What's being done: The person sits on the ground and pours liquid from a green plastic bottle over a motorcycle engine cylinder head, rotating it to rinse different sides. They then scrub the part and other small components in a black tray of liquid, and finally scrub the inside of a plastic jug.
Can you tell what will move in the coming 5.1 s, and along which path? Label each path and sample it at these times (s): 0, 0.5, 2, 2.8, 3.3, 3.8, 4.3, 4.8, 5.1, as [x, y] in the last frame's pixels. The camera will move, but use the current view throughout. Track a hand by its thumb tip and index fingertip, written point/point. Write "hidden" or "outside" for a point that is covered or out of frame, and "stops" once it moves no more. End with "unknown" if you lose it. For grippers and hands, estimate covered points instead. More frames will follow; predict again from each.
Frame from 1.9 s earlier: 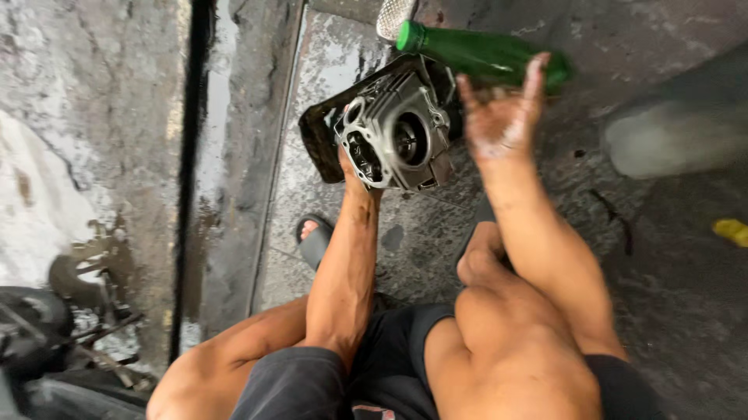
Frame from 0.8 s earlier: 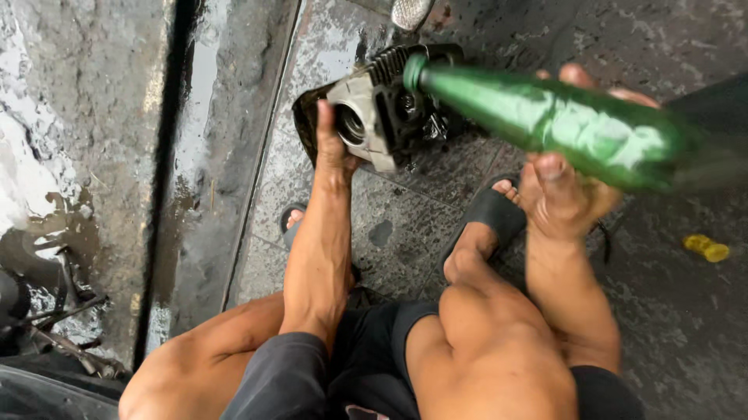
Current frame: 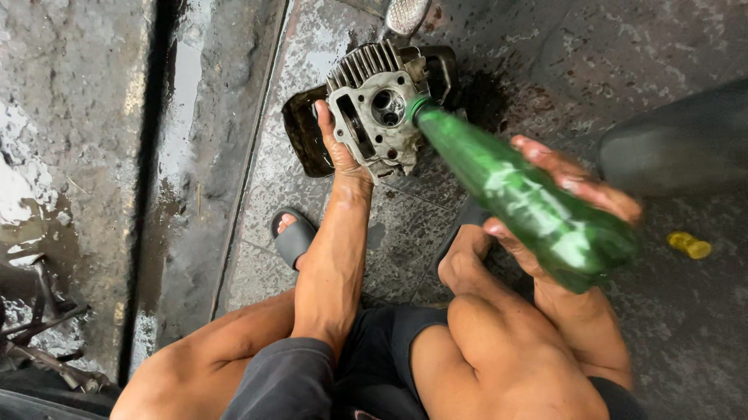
metal engine cylinder head: [374, 112] [372, 113] [360, 107] [354, 94] [325, 78] [323, 83] [352, 99] [370, 111] [371, 122]
green plastic bottle: [526, 198] [537, 182] [563, 184] [529, 207] [532, 203] [521, 206] [520, 202] [467, 201] [468, 181]
left hand: [316, 101]/[363, 84] [316, 112]/[360, 91] [296, 100]/[349, 54] [283, 94]/[326, 61] [276, 103]/[318, 64] [279, 113]/[315, 75] [297, 107]/[341, 78] [313, 116]/[358, 94] [313, 117]/[359, 99]
right hand: [480, 216]/[559, 175] [492, 205]/[589, 156] [531, 229]/[612, 167] [505, 232]/[562, 187] [497, 238]/[578, 189] [485, 238]/[568, 184] [489, 213]/[545, 172] [453, 223]/[494, 164] [458, 224]/[498, 157]

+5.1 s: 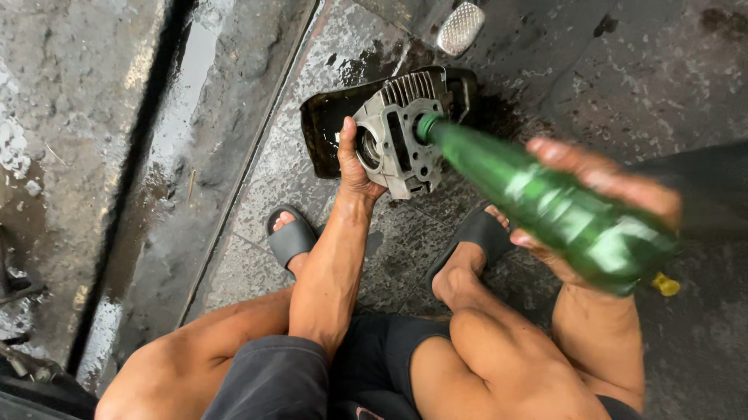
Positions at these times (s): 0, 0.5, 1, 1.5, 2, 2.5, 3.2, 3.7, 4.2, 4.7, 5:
metal engine cylinder head: [400, 133] [409, 141] [401, 139] [400, 137] [404, 142] [392, 141] [348, 145] [345, 147] [350, 135] [355, 127] [352, 135]
green plastic bottle: [555, 204] [563, 161] [573, 153] [570, 179] [541, 154] [603, 147] [594, 205] [589, 221] [593, 242] [564, 249] [587, 219]
left hand: [345, 120]/[390, 109] [357, 126]/[397, 116] [349, 125]/[392, 116] [349, 123]/[391, 115] [356, 125]/[398, 120] [352, 121]/[390, 115] [352, 136]/[395, 133] [356, 126]/[399, 125] [366, 118]/[409, 116] [372, 116]/[416, 111] [365, 120]/[412, 116]
right hand: [518, 243]/[576, 185] [521, 191]/[601, 127] [531, 186]/[595, 122] [540, 203]/[586, 146] [509, 187]/[562, 128] [552, 182]/[621, 115] [552, 225]/[632, 179] [553, 237]/[620, 202] [556, 268]/[613, 223] [550, 268]/[584, 231] [558, 238]/[617, 205]

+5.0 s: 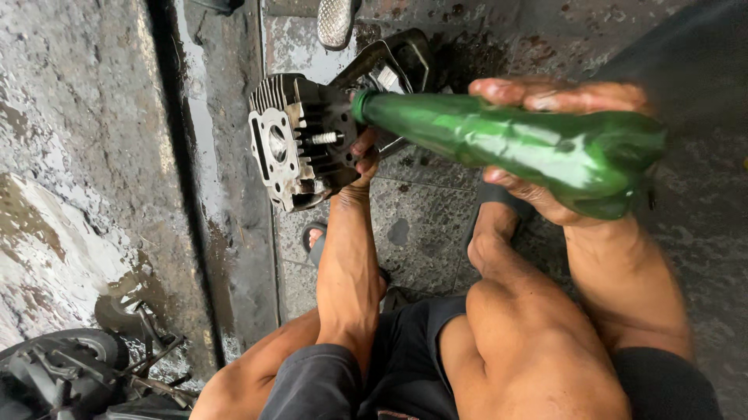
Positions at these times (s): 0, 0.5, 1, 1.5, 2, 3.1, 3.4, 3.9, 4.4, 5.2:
metal engine cylinder head: [299, 140] [297, 143] [301, 143] [322, 105] [333, 65] [341, 131] [349, 148] [371, 146] [327, 124] [324, 130]
green plastic bottle: [520, 142] [517, 135] [538, 141] [566, 171] [411, 320] [405, 233] [385, 245] [373, 206] [441, 136] [479, 93]
left hand: [308, 119]/[350, 93] [298, 118]/[346, 94] [303, 117]/[345, 95] [289, 122]/[318, 80] [299, 111]/[317, 57] [291, 124]/[310, 126] [294, 123]/[329, 116] [319, 119]/[362, 125] [356, 124]/[301, 122] [372, 156]/[293, 125]
right hand: [498, 179]/[547, 110] [485, 186]/[539, 104] [502, 173]/[562, 99] [566, 212]/[617, 115] [370, 376]/[324, 383] [379, 295]/[355, 243] [381, 300]/[367, 237] [381, 230]/[372, 194] [433, 180]/[452, 119] [450, 139]/[515, 41]

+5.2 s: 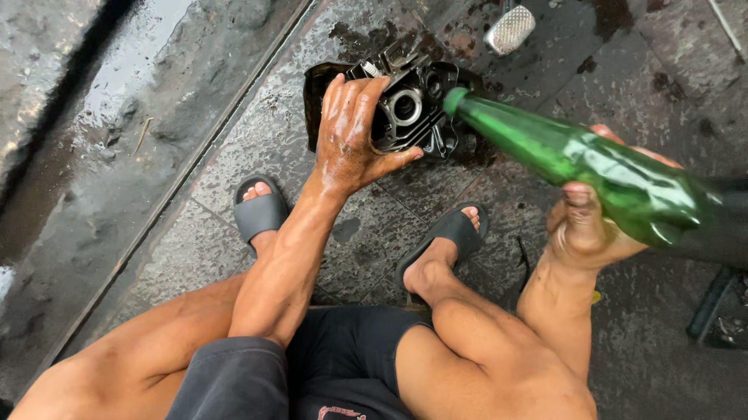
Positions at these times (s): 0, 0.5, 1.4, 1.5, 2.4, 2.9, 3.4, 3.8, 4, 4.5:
metal engine cylinder head: [403, 105] [389, 89] [399, 110] [401, 109] [419, 128] [422, 126] [474, 137] outside outside outside
green plastic bottle: [590, 169] [500, 204] [542, 152] [539, 154] [555, 156] stops
left hand: [421, 155]/[385, 80] [360, 77]/[353, 100] [339, 100]/[349, 93] [341, 99]/[344, 96] [371, 111]/[358, 100] [369, 104]/[357, 94] [418, 96]/[417, 75] outside outside [560, 262]/[522, 239]
right hand: [574, 189]/[662, 156] [485, 226]/[542, 195] [550, 136]/[526, 133] [546, 134]/[527, 132] [478, 166]/[449, 150] [463, 163]/[423, 139] [495, 192]/[483, 138] outside/[747, 401] outside outside/[623, 406]

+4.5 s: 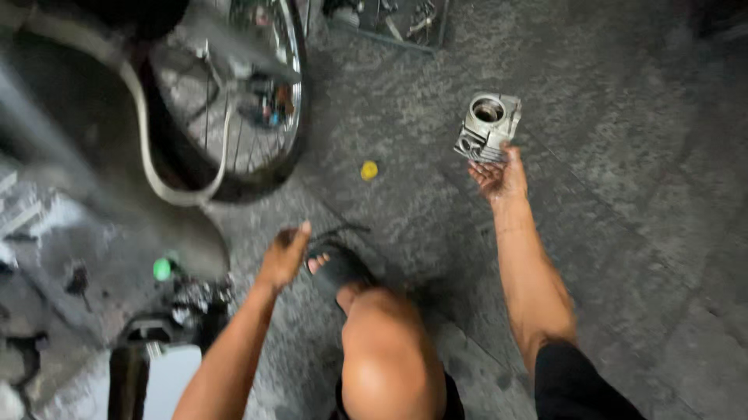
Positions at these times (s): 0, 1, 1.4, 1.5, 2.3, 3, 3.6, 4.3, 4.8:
metal engine cylinder head: [489, 126] hidden hidden hidden [407, 19] stops
left hand: [307, 224]/[302, 241] [269, 272]/[261, 282] [273, 273]/[264, 281] [273, 271]/[264, 279] [261, 290]/[248, 295] [142, 399]/[137, 408] [198, 359]/[160, 344] [184, 407]/[187, 404] outside

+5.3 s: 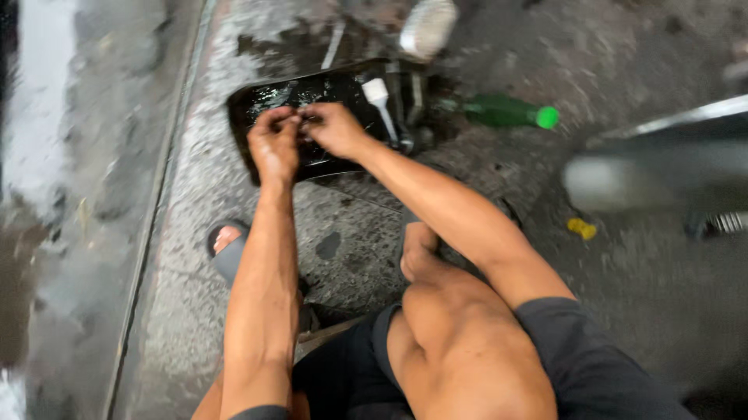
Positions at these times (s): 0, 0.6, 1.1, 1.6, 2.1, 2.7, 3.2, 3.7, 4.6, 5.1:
small dark metal engine parts: [298, 118] [301, 111] [297, 104] [268, 119] [302, 107] [314, 105] [315, 104] [315, 103] [295, 111] [249, 90]
left hand: [298, 107]/[292, 100] [288, 97]/[298, 121] [291, 89]/[290, 102] [280, 102]/[280, 108] [288, 88]/[285, 111] [311, 90]/[309, 102] [330, 83]/[317, 96] [313, 88]/[313, 102] [293, 100]/[294, 111] [267, 79]/[254, 86]
right hand: [286, 116]/[277, 107] [295, 91]/[293, 111] [296, 79]/[287, 99] [311, 116]/[312, 111] [294, 98]/[283, 101] [316, 84]/[323, 112] [337, 85]/[339, 88] [315, 71]/[320, 79] [291, 107]/[283, 106] [371, 121]/[367, 97]

